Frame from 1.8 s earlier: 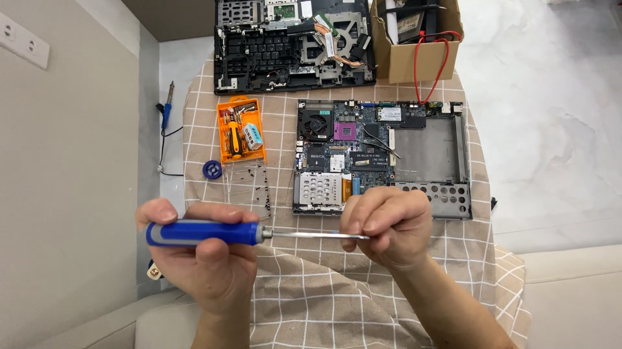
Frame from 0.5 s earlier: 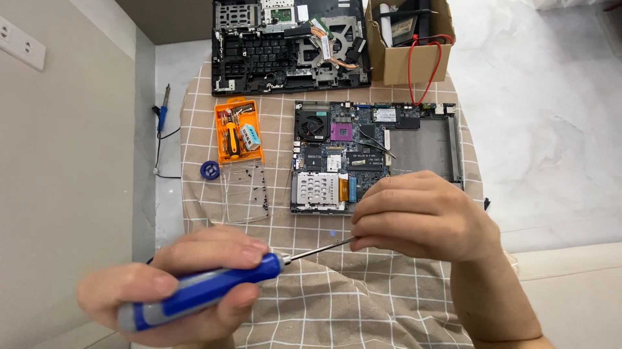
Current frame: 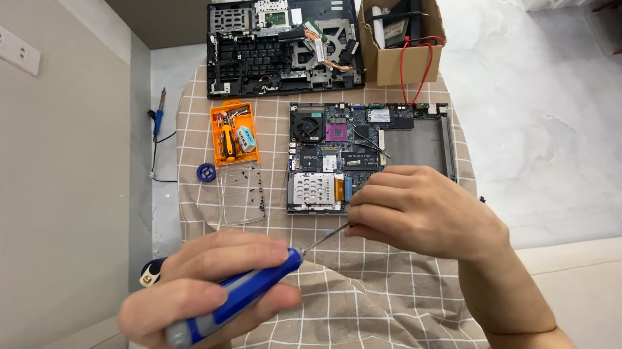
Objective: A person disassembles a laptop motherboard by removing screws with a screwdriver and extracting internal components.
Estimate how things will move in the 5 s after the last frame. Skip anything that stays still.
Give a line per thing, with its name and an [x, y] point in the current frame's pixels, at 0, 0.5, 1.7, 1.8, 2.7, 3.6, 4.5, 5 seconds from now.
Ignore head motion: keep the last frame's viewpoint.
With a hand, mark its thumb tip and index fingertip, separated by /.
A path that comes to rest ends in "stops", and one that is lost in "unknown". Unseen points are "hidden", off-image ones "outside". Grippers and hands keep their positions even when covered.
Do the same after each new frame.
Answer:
blue and grey screwdriver: [272, 274] [275, 294] [282, 259] [283, 255] [226, 188] [226, 194] [253, 202] [273, 206]
left hand: [288, 310]/[209, 288] outside/[203, 330] [292, 297]/[215, 269] [294, 291]/[219, 263] [213, 184]/[206, 179] [211, 189]/[207, 185] [257, 195]/[239, 190] [292, 203]/[273, 198]
right hand: [346, 232]/[354, 219] [357, 250]/[368, 231] [355, 226]/[369, 215] [356, 224]/[367, 211] [329, 211]/[326, 180] [326, 211]/[320, 174] [315, 207]/[314, 187] [317, 205]/[314, 197]

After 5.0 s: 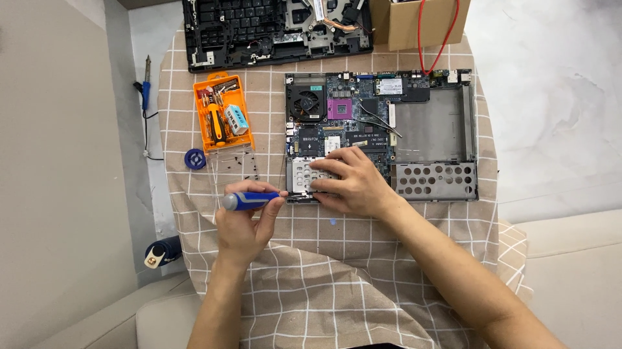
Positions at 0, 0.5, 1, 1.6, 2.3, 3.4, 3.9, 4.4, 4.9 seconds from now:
blue and grey screwdriver: [262, 199] [268, 198] [277, 199] [291, 198] hidden hidden [295, 187] hidden hidden
left hand: [284, 194]/[262, 189] [289, 194]/[268, 191] [299, 198]/[283, 191] [311, 201]/[304, 172] [326, 196]/[330, 165] [306, 196]/[305, 182] [301, 191]/[303, 179] [305, 200]/[304, 189] [300, 190]/[306, 183]
right hand: [314, 190]/[310, 182] [313, 191]/[310, 188] [304, 194]/[302, 193] [302, 199]/[307, 193] [302, 197]/[304, 189] [301, 198]/[305, 191] [319, 196]/[301, 185] [306, 197]/[301, 190] [302, 197]/[306, 190]

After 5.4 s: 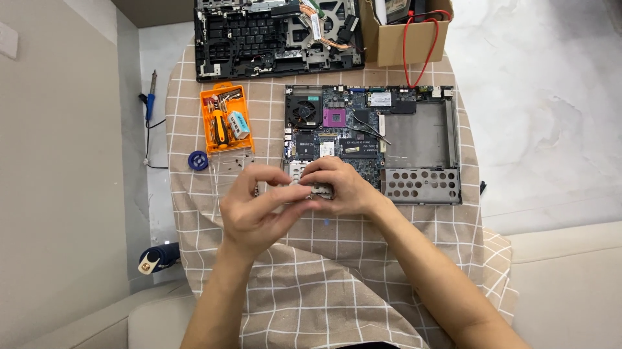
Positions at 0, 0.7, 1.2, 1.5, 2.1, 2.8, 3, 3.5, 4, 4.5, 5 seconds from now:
blue and grey screwdriver: hidden hidden hidden hidden [294, 187] [291, 189] [292, 184] [273, 187] [236, 201] [269, 214] [266, 217]
left hand: [307, 194]/[306, 189] [307, 191]/[303, 184] [307, 192]/[307, 181] [307, 192]/[306, 174] [305, 195]/[308, 165] [303, 198]/[306, 170] [296, 192]/[301, 156] [266, 188]/[268, 154] [245, 191]/[250, 158] [298, 180]/[288, 164] [280, 169]/[278, 157]
right hand: [306, 203]/[303, 186] [308, 206]/[308, 200] [312, 204]/[311, 200] [313, 205]/[311, 201] [315, 197]/[308, 154] [318, 197]/[305, 147] [317, 196]/[302, 171] [317, 194]/[287, 173] [324, 197]/[308, 148] [327, 198]/[324, 166] [335, 200]/[323, 165]

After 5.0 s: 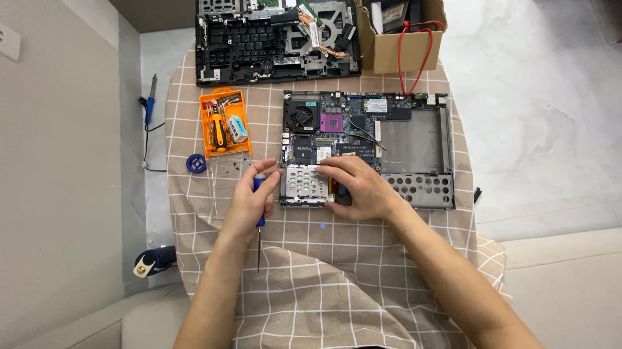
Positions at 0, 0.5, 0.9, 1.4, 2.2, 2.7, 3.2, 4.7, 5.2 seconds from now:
blue and grey screwdriver: [260, 219] [263, 218] [261, 217] [276, 187] hidden hidden [223, 147] [176, 173] [172, 176]
left hand: [274, 172]/[273, 160] [271, 168]/[275, 160] [269, 168]/[272, 160] [305, 197]/[295, 160] [306, 202]/[295, 162] [307, 202]/[294, 165] [246, 157]/[237, 144] [135, 156]/[125, 169] [140, 157]/[124, 168]
right hand: [329, 203]/[317, 168] [327, 201]/[317, 184] [320, 204]/[324, 198] [318, 197]/[321, 165] [319, 198]/[327, 165] [318, 197]/[322, 163] [329, 166]/[331, 165] [328, 172]/[330, 162] [311, 175]/[315, 168]

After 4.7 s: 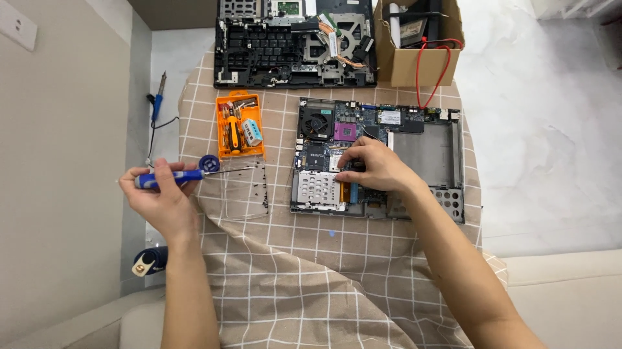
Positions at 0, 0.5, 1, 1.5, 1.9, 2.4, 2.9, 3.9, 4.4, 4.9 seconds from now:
blue and grey screwdriver: [191, 175] [189, 178] [199, 170] [205, 168] [206, 165] [250, 178] [249, 187] [153, 208] [148, 178] [179, 179]
left hand: [153, 157]/[142, 170] [158, 158]/[142, 169] [173, 150]/[152, 163] [184, 149]/[165, 162] [172, 148]/[159, 160] [204, 157]/[201, 164] [192, 169]/[190, 171] [76, 222]/[70, 212] [135, 171]/[93, 180] [170, 167]/[131, 175]
right hand: [339, 179]/[341, 169] [323, 181]/[326, 175] [324, 178]/[325, 174] [323, 177]/[324, 175] [325, 175]/[326, 173] [315, 186]/[311, 177] [326, 200]/[322, 187] [388, 290]/[361, 253] [252, 204]/[255, 193] [244, 190]/[251, 179]

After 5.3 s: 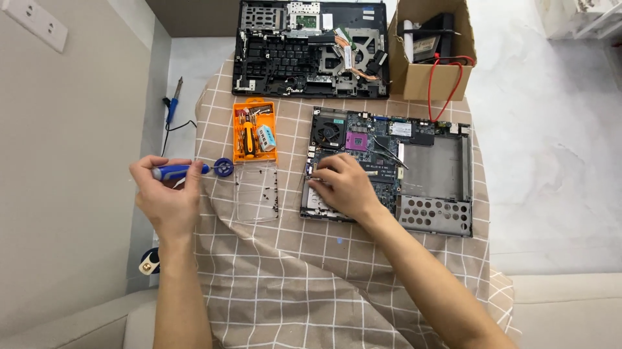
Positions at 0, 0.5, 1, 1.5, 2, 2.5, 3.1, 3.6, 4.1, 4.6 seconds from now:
blue and grey screwdriver: [197, 170] [215, 159] [203, 158] [206, 156] [233, 163] [275, 171] [269, 186] [284, 211] [282, 210] [277, 212]
left hand: [200, 156]/[160, 161] [224, 156]/[196, 137] [208, 150]/[170, 131] [210, 146]/[172, 131] [215, 148]/[183, 144] [258, 155]/[229, 146] [239, 171]/[212, 157] [252, 201]/[217, 168] [254, 204]/[213, 179] [251, 210]/[201, 187]
right hand: [310, 179]/[314, 176] [353, 184]/[354, 181] [349, 185]/[351, 182] [350, 185]/[352, 183] [348, 182]/[349, 178] [336, 187]/[329, 180] [348, 213]/[348, 207] [376, 254]/[371, 234] [363, 238]/[368, 225] [369, 228]/[373, 215]

